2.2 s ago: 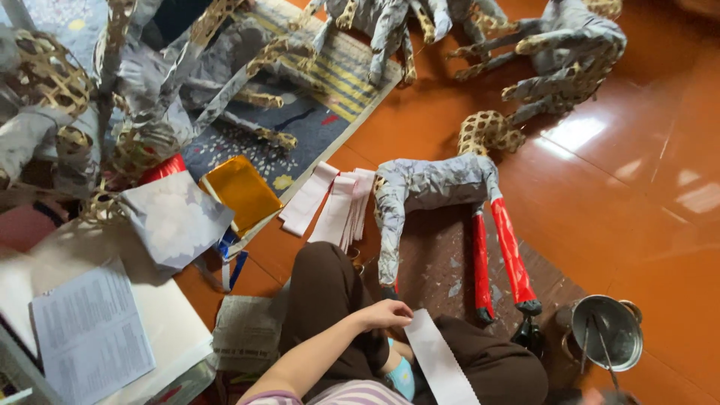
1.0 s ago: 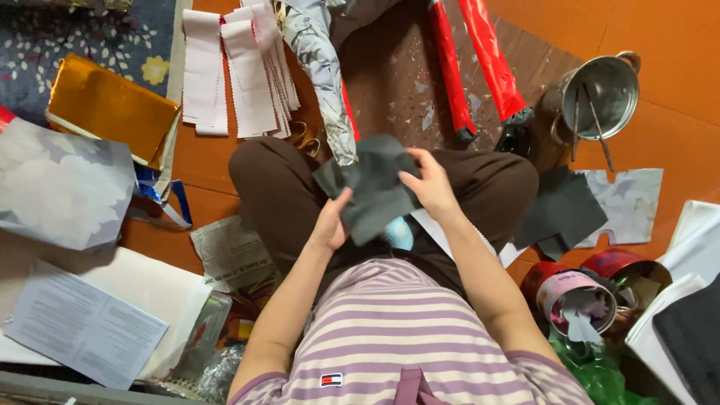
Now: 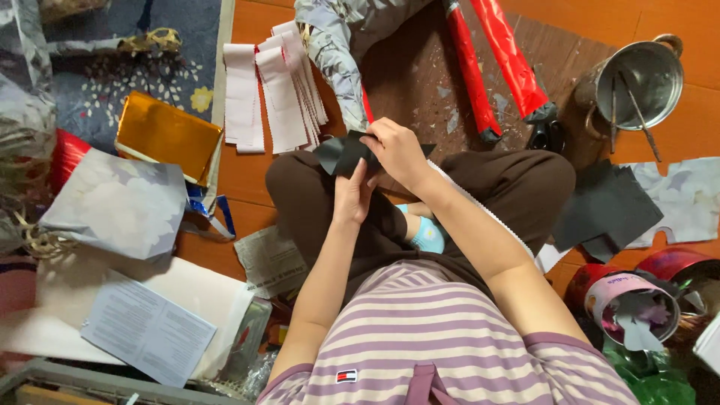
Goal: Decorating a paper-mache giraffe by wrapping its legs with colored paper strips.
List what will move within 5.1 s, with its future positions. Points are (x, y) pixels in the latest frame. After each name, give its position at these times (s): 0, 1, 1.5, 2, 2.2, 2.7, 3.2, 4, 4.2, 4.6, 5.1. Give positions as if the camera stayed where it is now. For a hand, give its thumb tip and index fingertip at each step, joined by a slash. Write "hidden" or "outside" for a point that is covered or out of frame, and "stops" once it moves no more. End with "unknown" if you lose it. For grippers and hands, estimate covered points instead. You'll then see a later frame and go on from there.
paper-mache giraffe with red legs: (354, 23) (362, 22) (350, 25) (349, 27) (351, 30) (359, 35) (360, 26) (342, 37) (342, 37) (348, 41) (348, 41)
black paper sheet: (351, 155) (382, 155) (394, 155) (382, 151) (383, 154) (378, 166) (376, 160) (390, 189) (409, 219) (384, 220) (386, 223)
left hand: (362, 161)/(362, 150) (372, 133)/(362, 118) (379, 142)/(369, 124) (375, 142)/(370, 124) (380, 144)/(371, 127) (368, 136)/(376, 128) (376, 132)/(379, 134) (367, 215)/(379, 205) (377, 220)/(389, 206) (366, 210)/(377, 195) (367, 215)/(384, 200)
right hand: (363, 140)/(369, 133) (391, 129)/(390, 116) (385, 165)/(386, 160) (384, 150)/(391, 120) (381, 144)/(394, 128) (376, 143)/(375, 137) (416, 130)/(402, 122) (424, 194)/(422, 190) (425, 175)/(423, 161) (388, 172)/(383, 163) (388, 175)/(376, 168)

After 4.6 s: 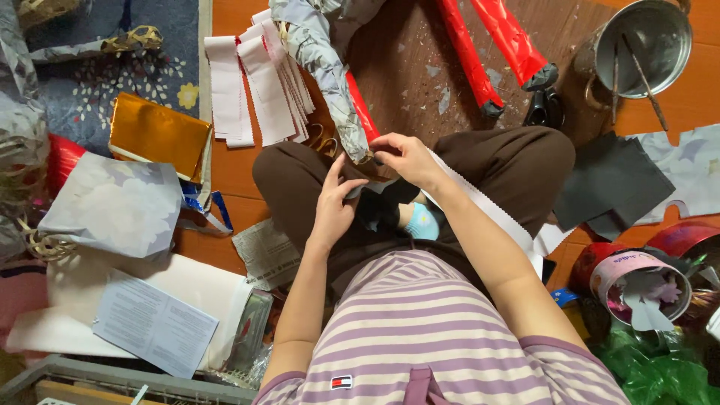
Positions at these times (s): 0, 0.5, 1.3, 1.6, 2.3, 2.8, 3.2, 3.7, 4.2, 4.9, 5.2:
black paper sheet: (377, 206) (379, 208) (382, 207) (367, 189) (375, 166) (369, 163) (361, 152) (377, 150) (375, 160) (372, 154) (373, 149)
left hand: (358, 197)/(367, 180) (358, 202)/(375, 185) (358, 191)/(365, 174) (340, 172)/(343, 170) (357, 192)/(354, 165) (347, 190)/(348, 174) (346, 186)/(343, 170) (337, 186)/(353, 168) (354, 183)/(354, 175) (349, 169)/(365, 163) (338, 157)/(354, 144)
right hand: (377, 155)/(371, 146) (378, 158)/(366, 151) (374, 153)/(368, 150) (433, 152)/(398, 132) (405, 158)/(399, 145) (422, 178)/(407, 143) (411, 195)/(399, 170) (409, 154)/(413, 154) (409, 168)/(416, 133) (383, 170)/(383, 163) (389, 163)/(388, 162)

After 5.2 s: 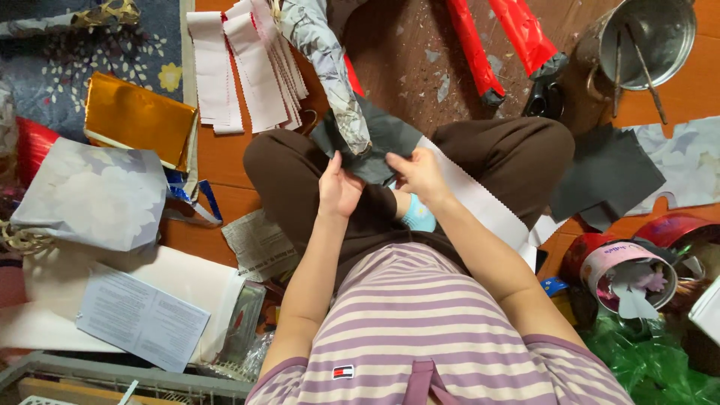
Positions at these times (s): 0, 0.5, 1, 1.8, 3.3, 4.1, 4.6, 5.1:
paper-mache giraffe with red legs: (309, 17) (309, 17) (310, 7) (314, 3) (317, 5) outside outside outside
black paper sheet: (371, 144) (355, 138) (346, 143) (360, 140) (365, 147) (353, 153) (348, 162) (352, 172)
red paper strip with white back: (481, 202) (481, 202) (481, 202) (481, 202) (481, 202) (536, 231) (625, 189) (653, 113)
left hand: (336, 152)/(352, 138) (334, 148)/(355, 138) (350, 152)/(355, 143) (351, 121)/(348, 101) (363, 129)/(366, 123) (356, 127)/(359, 128) (348, 138)/(356, 132) (351, 147)/(362, 137)
right hand: (388, 158)/(386, 158) (379, 174)/(376, 164) (354, 137)/(356, 127) (352, 120)/(359, 117) (367, 138)/(363, 113) (436, 173)/(445, 146) (538, 144)/(534, 135) (624, 38)/(627, 37)

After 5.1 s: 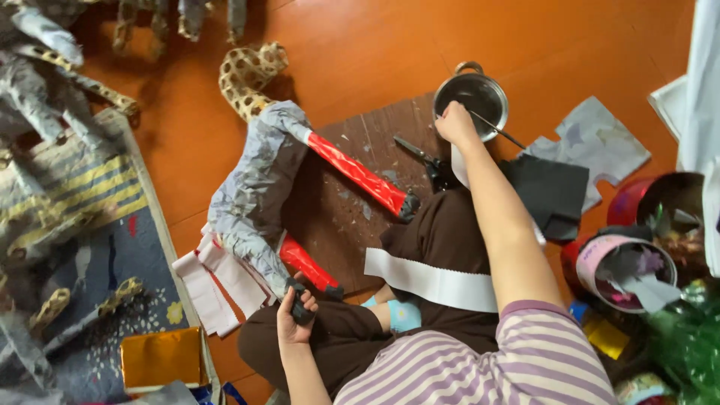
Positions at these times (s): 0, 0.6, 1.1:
paper-mache giraffe with red legs: (261, 174) (229, 187) (224, 207)
black paper sheet: (302, 307) (297, 292) hidden
red paper strip with white back: (459, 166) (407, 214) (340, 273)
left hand: (291, 288)/(299, 274) (264, 289)/(298, 278) (268, 312)/(282, 296)
right hand: (442, 118)/(445, 115) (370, 200)/(355, 186) (294, 308)/(270, 309)

